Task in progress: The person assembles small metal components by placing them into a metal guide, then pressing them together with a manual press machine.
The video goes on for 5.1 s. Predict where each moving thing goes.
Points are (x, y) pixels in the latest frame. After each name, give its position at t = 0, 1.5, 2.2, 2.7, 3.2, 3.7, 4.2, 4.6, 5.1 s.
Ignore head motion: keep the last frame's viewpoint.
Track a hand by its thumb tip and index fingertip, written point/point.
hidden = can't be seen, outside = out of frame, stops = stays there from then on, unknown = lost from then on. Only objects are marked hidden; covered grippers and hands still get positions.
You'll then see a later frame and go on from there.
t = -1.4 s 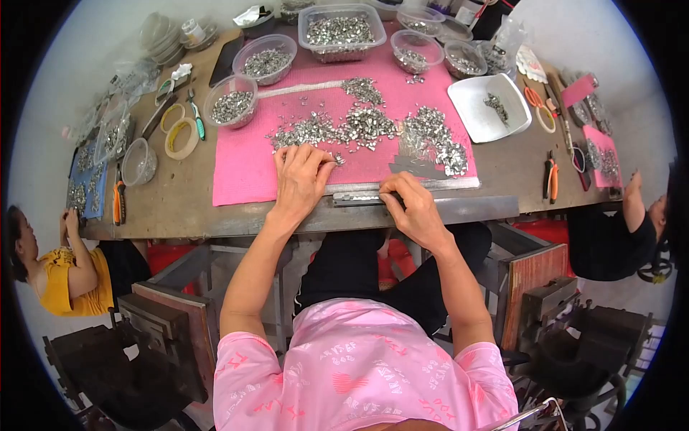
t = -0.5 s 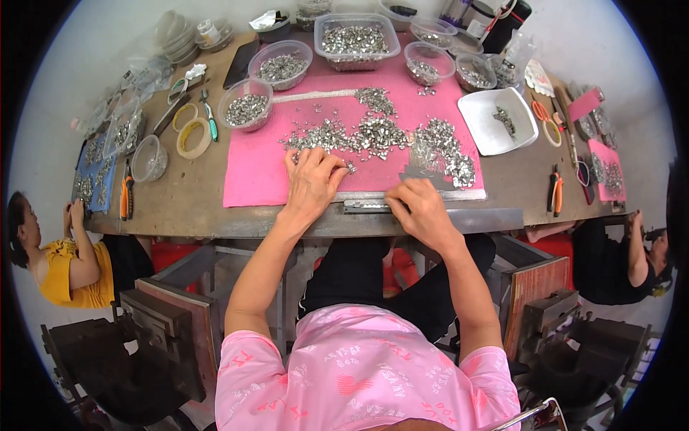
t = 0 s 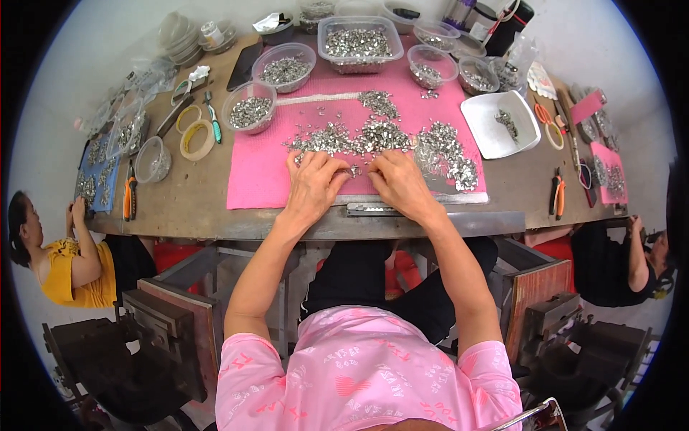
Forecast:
left hand: (345, 175)/(342, 169) (332, 181)/(331, 177) (385, 207)/(385, 203) (372, 197)/(372, 195) (355, 186)/(353, 183) (366, 191)/(366, 187) unknown
right hand: (371, 173)/(372, 168) (387, 183)/(390, 181) (402, 209)/(404, 205) (381, 261)/(384, 252) (374, 249)/(372, 246) (383, 258)/(381, 253) (381, 294)/(380, 293) (381, 289)/(380, 288) (379, 288)/(377, 281)

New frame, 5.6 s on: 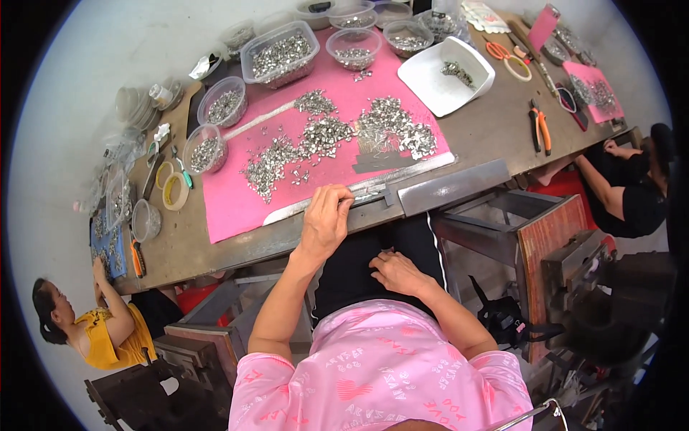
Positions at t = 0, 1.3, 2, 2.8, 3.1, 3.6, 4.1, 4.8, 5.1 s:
left hand: (348, 199)/(347, 195) (352, 202)/(350, 195) (310, 183)/(302, 176) (301, 188)/(298, 185) (304, 189)/(303, 184) (316, 189)/(316, 186) (292, 178)/(290, 170) (309, 110)/(306, 102) (303, 104)/(299, 103)
right hand: (374, 275)/(375, 266) (390, 259)/(390, 249) (315, 166)/(310, 164) (312, 168)/(311, 165) (328, 167)/(329, 163) (356, 177)/(357, 172) (301, 173)/(301, 171) (335, 103)/(339, 100) (333, 102)/(338, 99)

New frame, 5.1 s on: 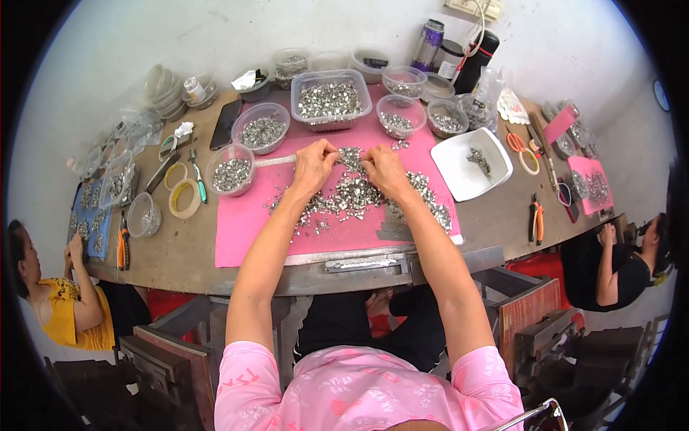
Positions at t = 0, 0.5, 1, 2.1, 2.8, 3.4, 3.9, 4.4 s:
left hand: (336, 154)/(332, 152) (360, 235)/(359, 231) (360, 236)/(358, 234) (372, 261)/(372, 256) (376, 267)/(377, 262) stops
right hand: (363, 160)/(368, 158) (382, 230)/(386, 226) (386, 248)/(388, 245) (401, 252)/(400, 249) (396, 213)/(396, 209) (372, 159)/(373, 158) (378, 165)/(378, 164) (373, 160)/(375, 160)

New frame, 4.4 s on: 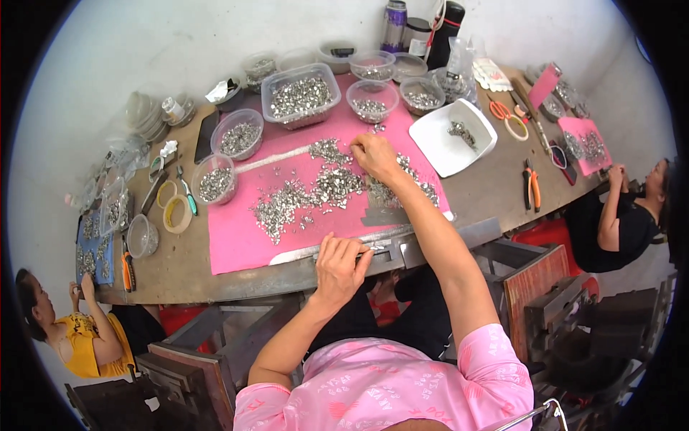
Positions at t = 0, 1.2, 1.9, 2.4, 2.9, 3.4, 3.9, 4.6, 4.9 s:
left hand: (369, 252)/(363, 248) (368, 251)/(366, 242) (376, 270)/(373, 265) (366, 248)/(362, 241) (366, 247)/(361, 238) (380, 215)/(383, 210) (352, 224)/(352, 218) (365, 243)/(363, 240) (365, 243)/(363, 239)
right hand: (352, 147)/(354, 146) (381, 238)/(380, 227) (385, 268)/(385, 261) (380, 242)/(381, 238) (383, 250)/(379, 242) (415, 234)/(409, 228) (403, 217)/(398, 212) (386, 220)/(386, 216) (386, 237)/(388, 235)

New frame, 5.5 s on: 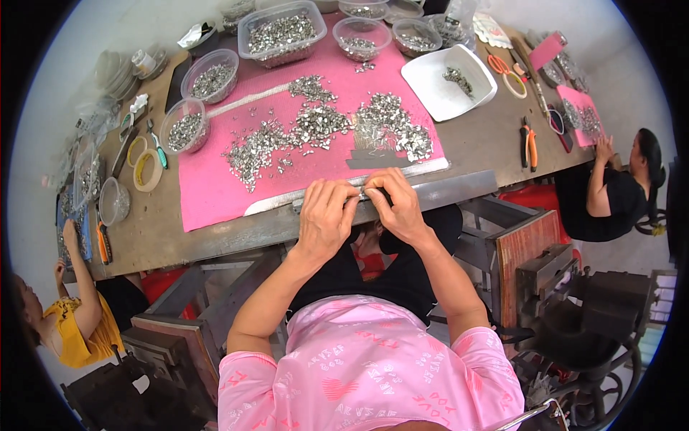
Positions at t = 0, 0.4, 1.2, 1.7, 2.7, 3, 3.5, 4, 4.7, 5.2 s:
hinged metal guide bar: (342, 196) (342, 196) (342, 196) (342, 196) (342, 196) (342, 196) (340, 196) (525, 245) (544, 281) (549, 286)
large dark press handwheel: (595, 377) (595, 377) (595, 377) (595, 377) (595, 377) (595, 377) (595, 377) (595, 377) (595, 377) (590, 390)
left hand: (355, 199)/(352, 191) (353, 203)/(352, 187) (351, 203)/(353, 187) (352, 202)/(352, 184) (354, 199)/(349, 178) (354, 200)/(351, 178) (315, 214)/(304, 193) (496, 224)/(508, 208) (549, 269)/(554, 258) (525, 306)/(549, 269)
right hand: (370, 190)/(373, 187) (372, 189)/(373, 186) (379, 154)/(387, 154) (377, 177)/(380, 176) (366, 195)/(368, 190) (367, 200)/(366, 192) (379, 211)/(377, 179) (513, 282)/(531, 270) (540, 357)/(546, 362) (565, 422)/(561, 427)

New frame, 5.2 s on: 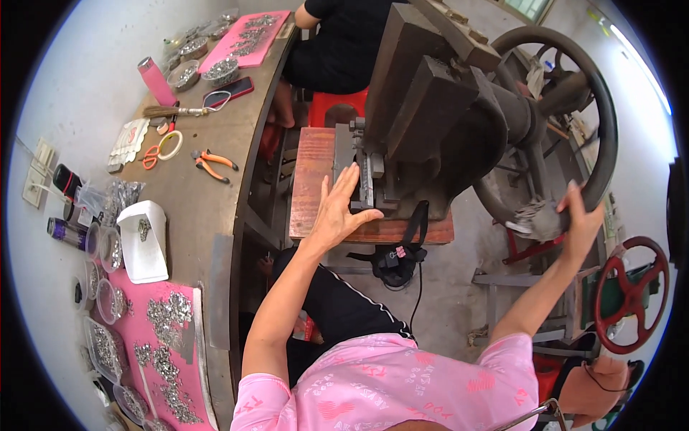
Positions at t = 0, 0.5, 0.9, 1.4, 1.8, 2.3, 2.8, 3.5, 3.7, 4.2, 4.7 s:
hinged metal guide bar: (366, 180) (365, 177) (364, 175) (363, 173) (367, 173) (366, 172) (371, 181) (248, 280) (224, 352) (214, 359) (215, 379)
large dark press handwheel: (544, 129) (544, 128) (543, 128) (546, 129) (547, 132) (549, 131) (549, 130) (477, 311) (477, 311) (477, 311) hidden
right hand: (571, 179)/(576, 183) (580, 170)/(587, 166) (592, 101)/(596, 89) (592, 123)/(607, 110) (589, 81)/(587, 56) (595, 131)/(607, 120) (598, 70)/(600, 53) (280, 265)/(260, 242) (236, 322)/(216, 325) (226, 350)/(200, 340) (222, 353)/(201, 342)

